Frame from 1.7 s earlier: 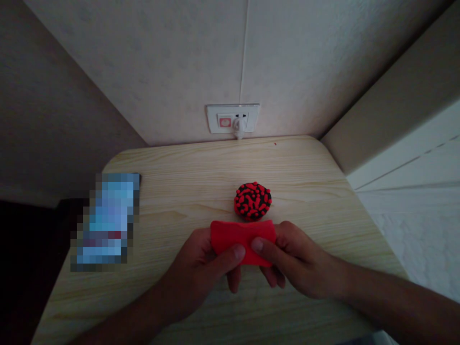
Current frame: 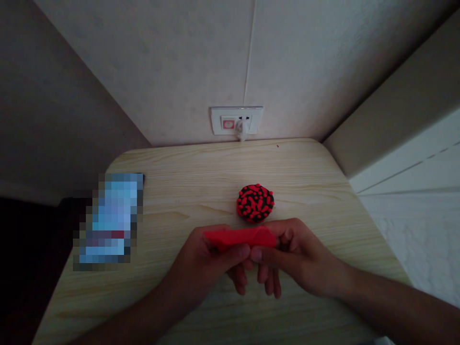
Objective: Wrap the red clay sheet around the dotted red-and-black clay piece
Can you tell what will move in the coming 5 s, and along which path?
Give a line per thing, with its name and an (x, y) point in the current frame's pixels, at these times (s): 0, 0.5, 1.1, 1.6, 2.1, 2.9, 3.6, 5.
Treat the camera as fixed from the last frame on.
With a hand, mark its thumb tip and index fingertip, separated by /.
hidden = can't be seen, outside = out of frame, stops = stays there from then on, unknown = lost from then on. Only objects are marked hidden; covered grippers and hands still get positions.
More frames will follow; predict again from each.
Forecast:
red clay sheet: (240, 238) (245, 245) (251, 241) (249, 238) (247, 238) (252, 234) (263, 247) (253, 240)
left hand: (254, 247)/(253, 258) (257, 257)/(250, 259) (261, 257)/(255, 262) (259, 253)/(259, 261) (260, 257)/(256, 263) (252, 244)/(257, 248) (258, 255)/(251, 261) (257, 257)/(245, 258)
right hand: (250, 259)/(251, 264) (251, 256)/(255, 260) (250, 260)/(253, 255) (252, 254)/(248, 259) (252, 258)/(246, 258) (257, 246)/(255, 251) (252, 271)/(249, 248) (254, 245)/(256, 250)

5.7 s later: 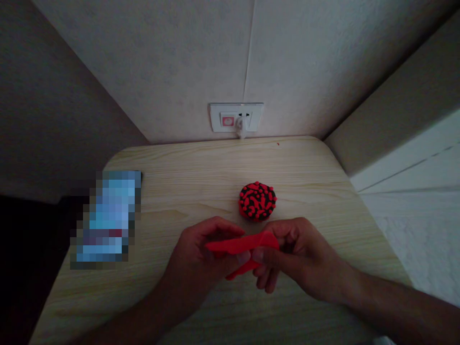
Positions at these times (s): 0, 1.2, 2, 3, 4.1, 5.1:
red clay sheet: (243, 249) (238, 250) (240, 267) (241, 264) (241, 257) (251, 283)
left hand: (252, 249)/(242, 243) (239, 239)/(235, 242) (245, 245)/(247, 259) (234, 235)/(240, 240) (229, 221)/(226, 248) (244, 244)/(237, 270)
right hand: (252, 258)/(253, 262) (255, 254)/(253, 264) (250, 263)/(254, 268) (253, 257)/(252, 268) (247, 279)/(249, 287) (247, 264)/(264, 276)

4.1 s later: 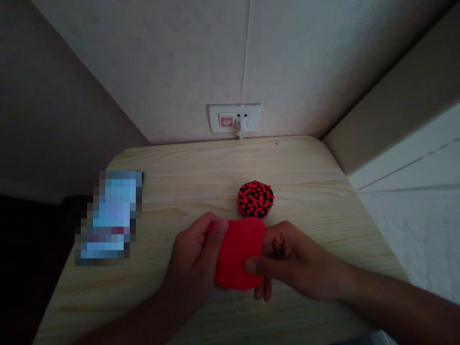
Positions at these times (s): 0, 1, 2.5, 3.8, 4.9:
red clay sheet: (239, 253) (249, 277) (263, 258) (262, 264) (260, 280)
left hand: (228, 219)/(225, 244) (242, 241)/(236, 266) (253, 250)/(249, 263) (250, 254)/(245, 262) (248, 250)/(246, 267)
right hand: (244, 274)/(246, 282) (245, 260)/(261, 272) (267, 221)/(277, 248) (250, 250)/(251, 237) (251, 242)/(252, 255)

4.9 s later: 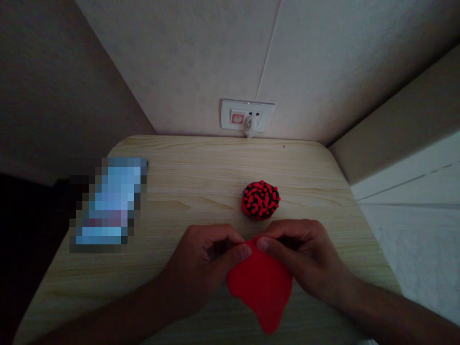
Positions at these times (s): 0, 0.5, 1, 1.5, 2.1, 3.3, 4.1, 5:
red clay sheet: (262, 281) (257, 268) (254, 276) (257, 277) (241, 226) (226, 240) (230, 250) (216, 245)
left hand: (252, 250)/(247, 267) (254, 251)/(252, 249) (251, 243)/(248, 256) (254, 244)/(251, 247) (240, 199)/(239, 203) (217, 208)/(217, 211) (220, 216)/(216, 220) (204, 205)/(206, 216)
right hand: (255, 242)/(255, 255) (253, 245)/(247, 239) (252, 247)/(241, 233) (253, 235)/(246, 243) (236, 186)/(227, 193) (225, 222)/(222, 207) (224, 227)/(220, 223) (214, 237)/(228, 246)

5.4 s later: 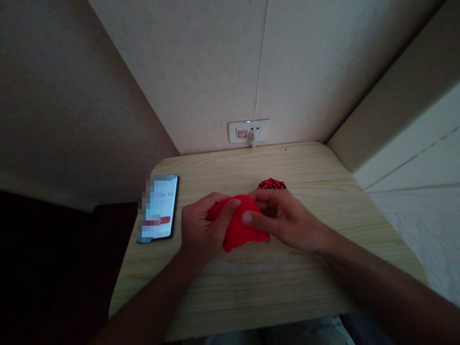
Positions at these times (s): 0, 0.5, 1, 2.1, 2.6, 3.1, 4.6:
red clay sheet: (240, 221) (241, 218) (249, 196) (256, 211) (255, 218) (250, 213) (251, 212)
left hand: (236, 200)/(237, 207) (233, 200)/(234, 207) (251, 199)/(249, 206) (241, 198)/(250, 222) (250, 204)/(255, 216) (244, 198)/(246, 213) (241, 199)/(245, 211)
right hand: (241, 223)/(245, 223) (233, 233)/(239, 228) (241, 202)/(244, 208) (245, 204)/(249, 208) (245, 201)/(254, 216) (253, 193)/(263, 217) (242, 205)/(252, 211)

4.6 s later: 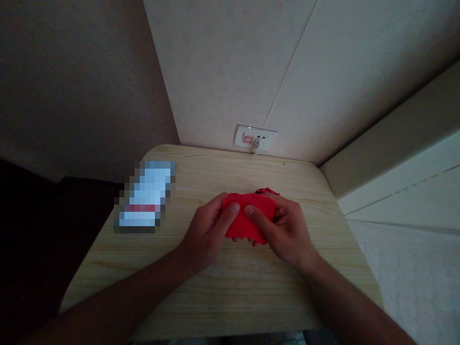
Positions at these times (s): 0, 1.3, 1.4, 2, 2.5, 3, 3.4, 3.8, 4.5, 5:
red clay sheet: (248, 217) (245, 211) (246, 213) (254, 212) (247, 209) (241, 207) (240, 202) (242, 195) (249, 205) (250, 202)
left hand: (241, 202)/(240, 215) (251, 210)/(247, 217) (251, 211)/(248, 218) (239, 203)/(244, 218) (231, 195)/(235, 219) (247, 203)/(243, 205) (239, 196)/(237, 205) (236, 194)/(234, 206) (243, 203)/(239, 223) (235, 196)/(238, 220)
right hand: (242, 208)/(247, 216) (247, 205)/(243, 221) (244, 208)/(245, 226) (240, 214)/(247, 223) (243, 207)/(235, 224) (246, 205)/(238, 219) (250, 202)/(233, 222) (256, 195)/(240, 217) (238, 211)/(235, 225) (245, 206)/(244, 222)

